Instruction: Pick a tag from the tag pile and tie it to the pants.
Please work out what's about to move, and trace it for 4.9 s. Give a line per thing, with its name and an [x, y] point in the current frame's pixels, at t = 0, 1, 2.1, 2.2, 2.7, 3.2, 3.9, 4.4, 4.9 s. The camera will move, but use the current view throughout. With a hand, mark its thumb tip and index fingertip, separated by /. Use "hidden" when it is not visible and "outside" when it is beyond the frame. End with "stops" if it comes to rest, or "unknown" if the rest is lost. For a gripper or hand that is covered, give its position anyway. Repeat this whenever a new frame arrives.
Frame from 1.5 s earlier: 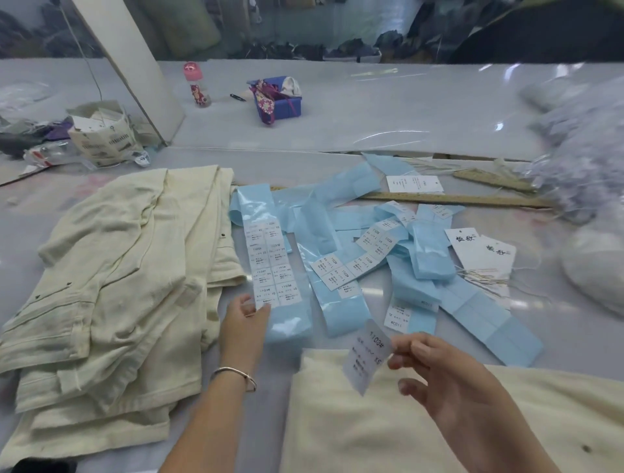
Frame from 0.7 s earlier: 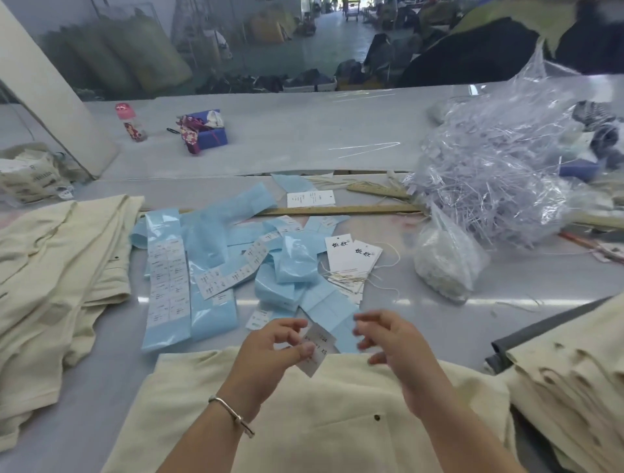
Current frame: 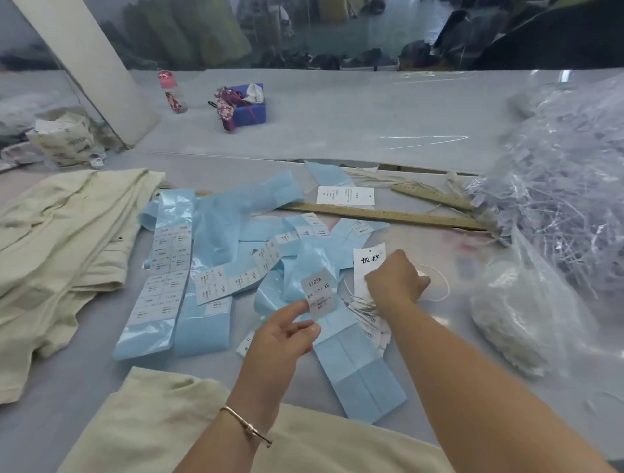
small white size sticker: [319, 294] [226, 358] [151, 324] [165, 330] outside outside outside hidden hidden
white hang tag with black characters: [370, 270] outside [190, 466] outside outside outside outside hidden hidden
left hand: [317, 325]/[314, 300] outside/[248, 343] [215, 430]/[158, 341] [224, 443]/[166, 347] outside outside outside outside unknown
right hand: [378, 273]/[389, 263] outside [334, 362]/[341, 344] outside/[252, 400] outside outside unknown

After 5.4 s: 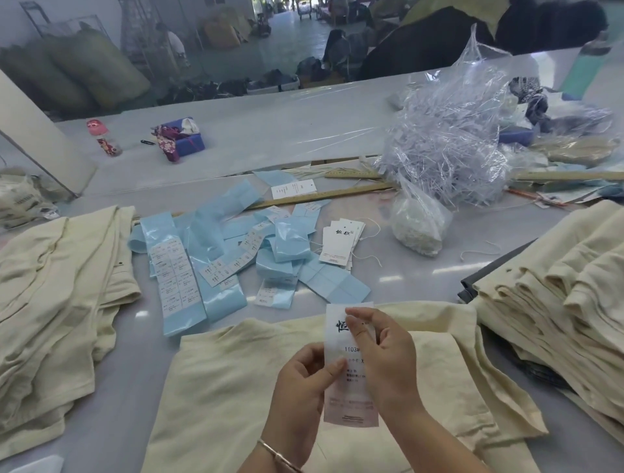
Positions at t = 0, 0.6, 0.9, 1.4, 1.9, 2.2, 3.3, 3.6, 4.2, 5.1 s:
small white size sticker: [355, 363] [324, 330] [322, 333] [313, 363] [320, 453] outside hidden hidden hidden hidden
white hang tag with black characters: [351, 365] [321, 329] [320, 333] [313, 361] [317, 444] outside outside outside outside [499, 397]
thin white tag string: [368, 258] [371, 258] [372, 256] [357, 283] [327, 371] [329, 395] [419, 432] [461, 435] [590, 427] [471, 413]
left hand: [350, 363]/[348, 350] [321, 315]/[316, 327] [321, 320]/[317, 326] [314, 315]/[314, 321] [321, 369]/[323, 374] [319, 390]/[325, 396] [387, 409]/[396, 413] [443, 416]/[452, 419] [476, 427]/[468, 405] [461, 413]/[461, 410]
right hand: [349, 317]/[345, 314] [371, 261]/[379, 261] [375, 255]/[376, 258] [363, 279]/[361, 280] [335, 357]/[329, 356] [335, 381]/[331, 384] [455, 415]/[452, 396] [451, 437]/[453, 426] [564, 412]/[560, 414] [471, 419]/[475, 426]

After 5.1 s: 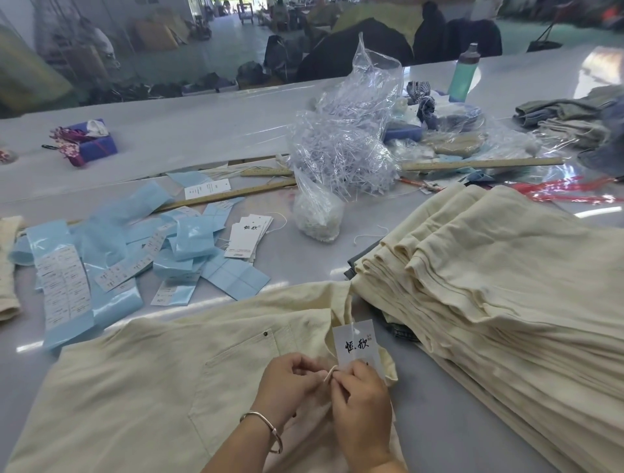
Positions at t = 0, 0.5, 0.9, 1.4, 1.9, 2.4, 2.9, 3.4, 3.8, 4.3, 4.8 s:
white hang tag with black characters: [358, 356] [357, 374] [355, 376] [355, 380] [363, 319] [336, 358] [323, 360] [324, 362] [325, 363] [325, 366] [338, 374]
thin white tag string: [331, 373] [331, 375] [322, 351] [316, 338] [328, 322] [317, 332] [319, 331] [322, 332] stops
left hand: [325, 375]/[324, 372] [319, 361]/[321, 368] [315, 342]/[314, 347] [311, 336]/[310, 341] [298, 310]/[299, 310] [311, 329]/[313, 326] [314, 323]/[315, 323] [316, 328]/[313, 327] [319, 328]/[317, 327] [324, 328]/[323, 328] [325, 325]/[322, 326]
right hand: [337, 380]/[335, 384] [360, 366]/[361, 357] [349, 346]/[350, 331] [325, 333]/[324, 334] [364, 289]/[363, 297] [317, 319]/[316, 324] [319, 323]/[316, 320] [321, 323]/[318, 323] [320, 324]/[318, 321] [326, 323]/[322, 323] [323, 323]/[323, 319]

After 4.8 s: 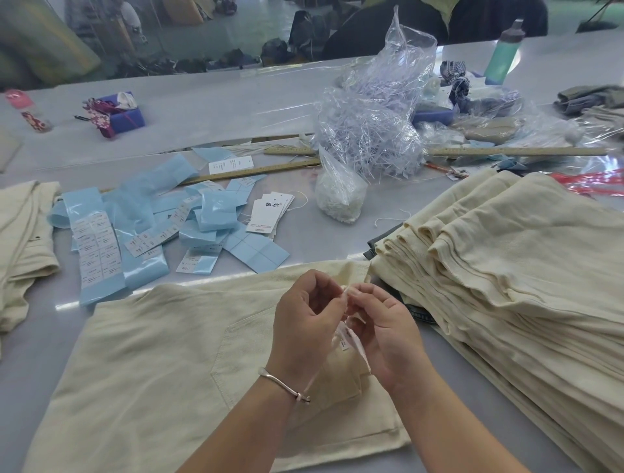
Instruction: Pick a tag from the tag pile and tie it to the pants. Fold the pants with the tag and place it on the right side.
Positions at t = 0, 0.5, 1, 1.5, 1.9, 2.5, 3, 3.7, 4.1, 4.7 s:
white hang tag with black characters: [355, 346] [344, 334] [362, 333] [361, 321] [372, 334] [536, 440] outside outside hidden hidden
beige pants: [231, 366] [231, 366] [231, 366] [230, 361] [241, 376] [413, 393] outside [508, 233] stops
beige pants: [21, 236] [21, 236] [21, 236] [21, 236] [21, 236] [21, 236] [21, 236] [21, 236] [21, 236] outside
left hand: [347, 296]/[344, 296] [347, 304]/[342, 301] [314, 317]/[305, 314] [119, 409]/[103, 400] [85, 424]/[56, 426] [198, 296]/[206, 284] [533, 18]/outside [483, 263]/[487, 268] [120, 290]/[136, 288] outside
right hand: [344, 295]/[345, 291] [343, 298]/[344, 302] [360, 298]/[357, 295] [221, 327]/[230, 276] [226, 333]/[246, 310] [550, 424]/outside unknown

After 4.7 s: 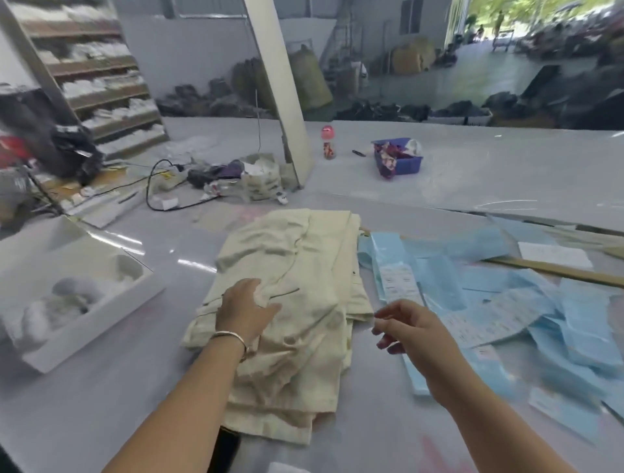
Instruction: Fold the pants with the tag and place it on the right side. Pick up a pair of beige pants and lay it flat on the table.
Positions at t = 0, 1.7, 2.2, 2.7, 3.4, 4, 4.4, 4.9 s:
beige pants: [283, 283] [315, 304] outside hidden hidden outside outside outside
left hand: [280, 305]/[261, 281] [219, 243]/[241, 230] unknown
right hand: [377, 325]/[376, 321] [417, 213]/[342, 239] unknown

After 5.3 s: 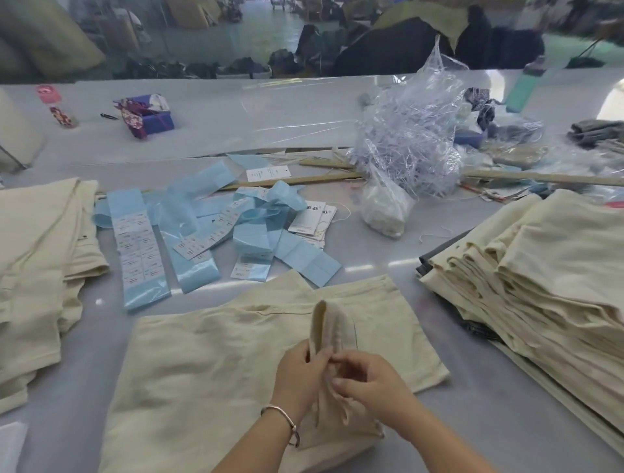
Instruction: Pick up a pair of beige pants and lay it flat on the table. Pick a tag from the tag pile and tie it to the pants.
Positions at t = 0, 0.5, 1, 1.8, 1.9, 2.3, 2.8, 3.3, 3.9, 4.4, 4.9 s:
beige pants: [263, 380] [266, 385] [268, 384] [276, 392] [274, 393] [280, 394] [292, 391] [288, 398] [286, 393] stops
left hand: [331, 343]/[328, 363] [306, 327]/[302, 328] [329, 325]/[324, 313] [333, 374]/[346, 371] [320, 382]/[338, 363] [368, 426]/[349, 341] [334, 367]/[342, 343] [364, 359]/[353, 365] [332, 392]/[320, 363] [348, 407]/[327, 319] [353, 395]/[319, 325]
right hand: [330, 383]/[328, 367] [394, 333]/[398, 319] [389, 337]/[371, 304] [374, 341]/[358, 335] [386, 346]/[359, 342] [393, 381]/[385, 355] [404, 361]/[375, 328] [379, 351]/[372, 325] [397, 343]/[369, 324] [402, 369]/[368, 318] [408, 369]/[370, 323]

